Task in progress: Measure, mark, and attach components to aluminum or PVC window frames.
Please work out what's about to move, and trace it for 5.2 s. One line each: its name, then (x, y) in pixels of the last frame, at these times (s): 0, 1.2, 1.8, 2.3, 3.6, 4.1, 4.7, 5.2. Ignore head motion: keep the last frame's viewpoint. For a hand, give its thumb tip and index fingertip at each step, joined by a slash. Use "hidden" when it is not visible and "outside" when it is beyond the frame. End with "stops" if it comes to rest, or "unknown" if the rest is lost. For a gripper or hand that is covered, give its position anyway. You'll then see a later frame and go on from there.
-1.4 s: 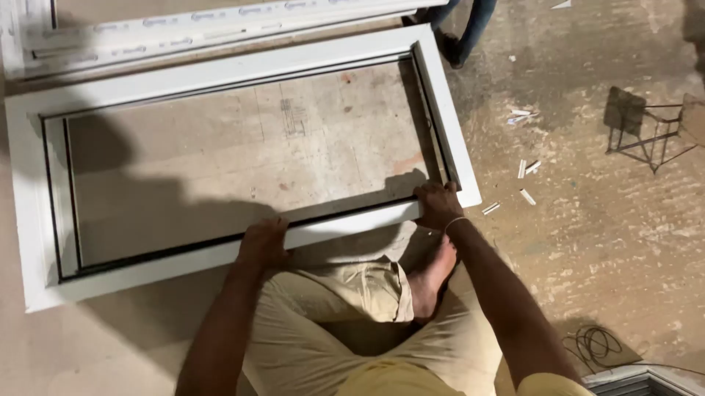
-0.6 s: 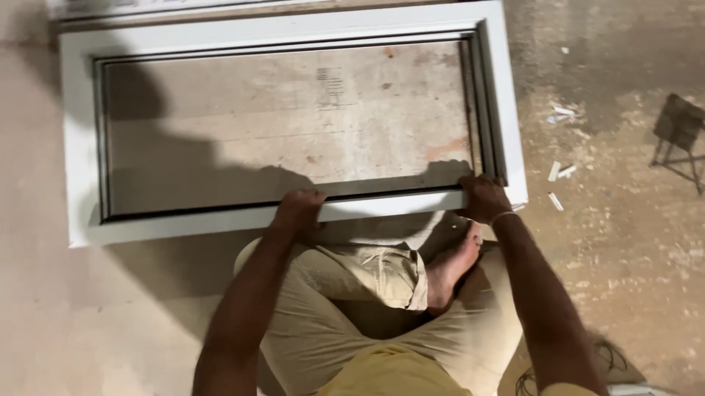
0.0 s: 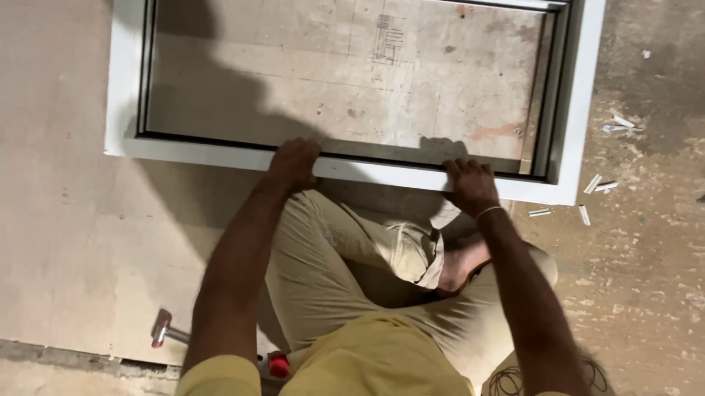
red tape measure: (279, 365) (260, 364) (209, 337) (295, 316) (303, 302) (407, 297) (272, 201) (232, 163)
black marker pen with blue end: hidden hidden (208, 321) (389, 261) (368, 270) (382, 265) (633, 208) (596, 185)
blue pen cap: hidden hidden (207, 317) (296, 264) hidden hidden hidden hidden
left hand: (316, 177)/(314, 156) (293, 337)/(286, 333) (229, 324)/(230, 317) (309, 273)/(298, 257) (290, 273)/(274, 268) (371, 287)/(372, 270) (245, 194)/(237, 192) (242, 169)/(236, 168)
right hand: (441, 194)/(446, 165) (432, 189)/(442, 174) (423, 205)/(439, 187) (377, 266)/(375, 249) (354, 274)/(350, 262) (367, 270)/(366, 271) (626, 196)/(621, 200) (581, 177)/(581, 179)

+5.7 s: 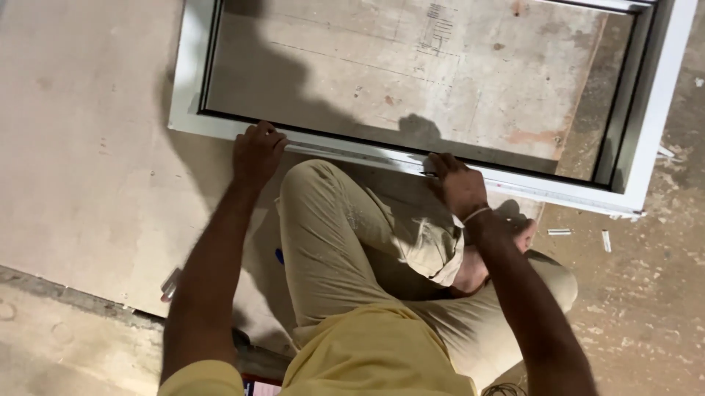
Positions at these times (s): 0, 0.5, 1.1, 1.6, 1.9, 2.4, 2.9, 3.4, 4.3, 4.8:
larger white window frame: hidden (441, 73) (409, 72) stops
red tape measure: (264, 141) (255, 142) (199, 151) (204, 153) (206, 152) (204, 151) (201, 149) (201, 148) (199, 145) (194, 139)
black marker pen with blue end: (433, 174) (490, 169) (537, 208) (519, 228) (519, 226) (516, 227) (497, 227) (495, 227) (452, 222) hidden
left hand: (286, 142)/(281, 140) (277, 144)/(276, 143) (215, 150)/(218, 145) (215, 152)/(224, 147) (216, 152)/(224, 147) (215, 149)/(223, 145) (213, 147)/(220, 143) (213, 149)/(219, 144) (211, 145)/(214, 142) (205, 141)/(209, 135)
right hand: (430, 179)/(436, 153) (475, 172)/(487, 153) (507, 205)/(528, 194) (511, 227)/(518, 218) (507, 223)/(511, 217) (501, 222)/(509, 216) (481, 224)/(495, 216) (482, 224)/(490, 216) (434, 222)/(447, 204) unknown

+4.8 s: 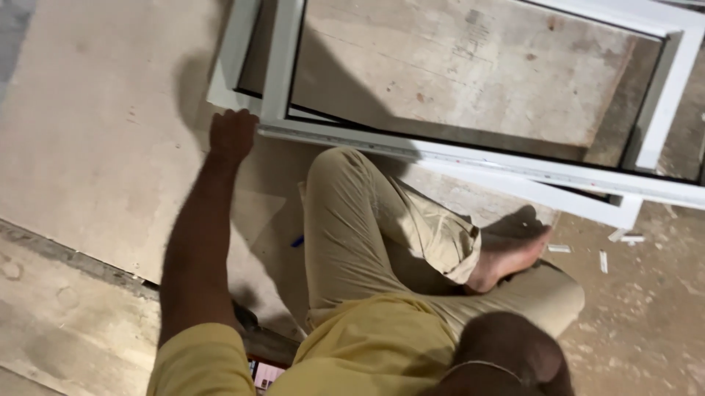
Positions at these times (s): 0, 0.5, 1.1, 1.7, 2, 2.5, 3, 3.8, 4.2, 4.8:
red tape measure: (239, 125) (242, 136) (238, 134) (240, 132) (240, 132) (241, 132) (239, 130) (233, 135) (231, 140) (231, 142)
black marker pen with blue end: hidden hidden (434, 271) (418, 273) (424, 268) (493, 257) (485, 257) (510, 227) (500, 212) (498, 209)
left hand: (250, 128)/(254, 124) (252, 138)/(253, 136) (248, 134)/(253, 133) (249, 134)/(254, 131) (249, 134)/(254, 131) (251, 135)/(256, 132) (248, 134)/(253, 131) (240, 140)/(241, 136) (233, 146)/(236, 142) (237, 147)/(237, 144)

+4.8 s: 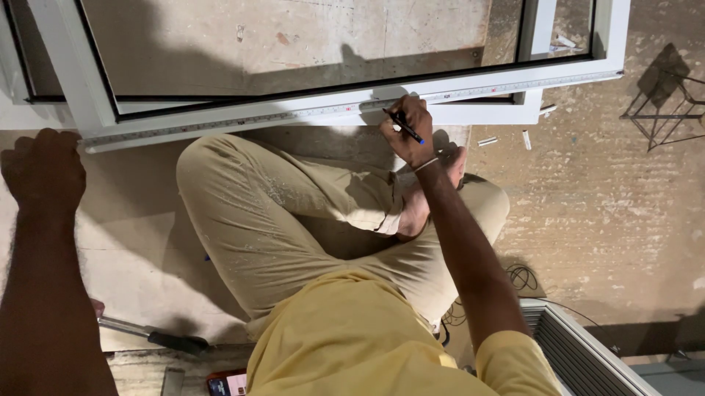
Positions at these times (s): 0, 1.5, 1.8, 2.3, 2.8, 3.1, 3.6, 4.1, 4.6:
larger white window frame: (333, 35) (333, 35) (338, 33) (357, 10) (368, 38) stops
red tape measure: (53, 152) (56, 156) (51, 164) (58, 152) (183, 123) (289, 131) (316, 134) (301, 132) (294, 130)
black marker pen with blue end: (405, 126) (404, 129) (380, 128) (391, 111) (436, 148) (425, 139) (419, 142) (432, 145) (400, 154)
left hand: (68, 155)/(65, 150) (69, 158)/(70, 154) (62, 164)/(63, 163) (88, 146)/(80, 149) (208, 126)/(200, 122) (309, 130)/(303, 127) (340, 134)/(334, 131) (319, 130)/(315, 124) (316, 129)/(309, 123)
right hand: (389, 119)/(397, 112) (392, 115)/(393, 105) (367, 123)/(371, 99) (384, 96)/(385, 80) (428, 136)/(426, 131) (422, 136)/(419, 127) (413, 136)/(411, 128) (423, 130)/(427, 120) (386, 143)/(394, 138)

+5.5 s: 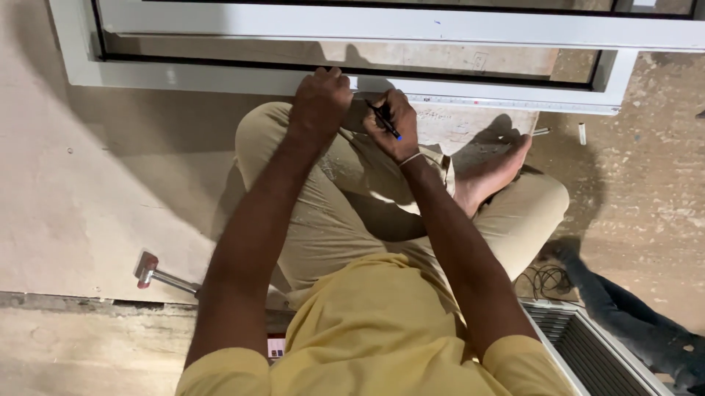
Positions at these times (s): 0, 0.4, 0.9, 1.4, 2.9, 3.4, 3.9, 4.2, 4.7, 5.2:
red tape measure: (329, 90) (328, 90) (327, 88) (329, 87) (330, 85) (395, 164) (386, 172) (367, 168) (403, 129) (404, 122)
black marker pen with blue end: (384, 121) (385, 120) (385, 119) (379, 116) (379, 115) (478, 181) (423, 183) (385, 175) (404, 145) (409, 124)
left hand: (342, 93)/(341, 84) (341, 93)/(340, 86) (341, 95)/(340, 83) (341, 94)/(341, 81) (344, 90)/(342, 79) (412, 166)/(403, 161) (385, 155)/(384, 150) (357, 149)/(353, 148) (207, 94)/(222, 94) (181, 103)/(196, 109)
right hand: (372, 113)/(382, 106) (372, 111)/(384, 105) (371, 110)/(384, 104) (366, 109)/(378, 102) (365, 111)/(377, 103) (474, 161)/(471, 157) (398, 179)/(413, 163) (370, 190)/(373, 161) (393, 149)/(382, 118) (398, 130)/(394, 107)

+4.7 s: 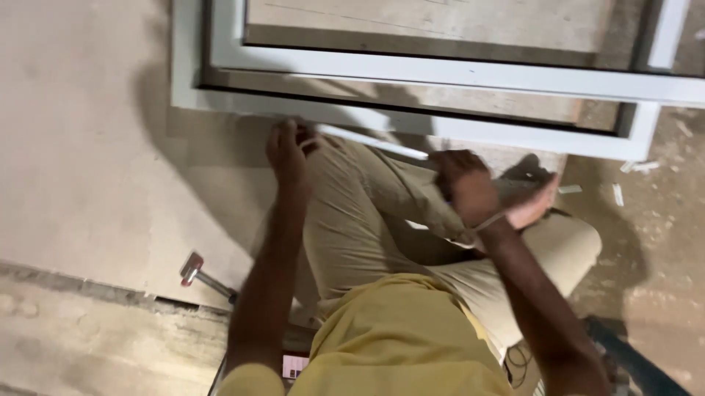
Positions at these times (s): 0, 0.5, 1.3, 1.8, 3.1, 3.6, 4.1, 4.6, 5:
red tape measure: (449, 167) (450, 163) (362, 132) (370, 135) (455, 150) (456, 150) (496, 150) (555, 125) (552, 123)
black marker pen with blue end: (449, 181) (454, 166) (358, 127) (368, 136) (450, 157) (459, 157) (502, 161) (563, 136) (560, 136)
left hand: (289, 122)/(299, 123) (261, 129)/(271, 135) (264, 127)/(277, 131) (277, 125)/(277, 128) (277, 160)/(276, 158) (225, 171)/(224, 168) (269, 112)/(281, 115) (314, 81)/(325, 87) (309, 78)/(319, 84)
right hand: (438, 185)/(432, 156) (444, 170)/(442, 150) (355, 132)/(350, 122) (361, 141)/(359, 130) (447, 158)/(443, 148) (452, 158)/(448, 146) (488, 154)/(481, 141) (555, 132)/(551, 131) (552, 129)/(549, 126)

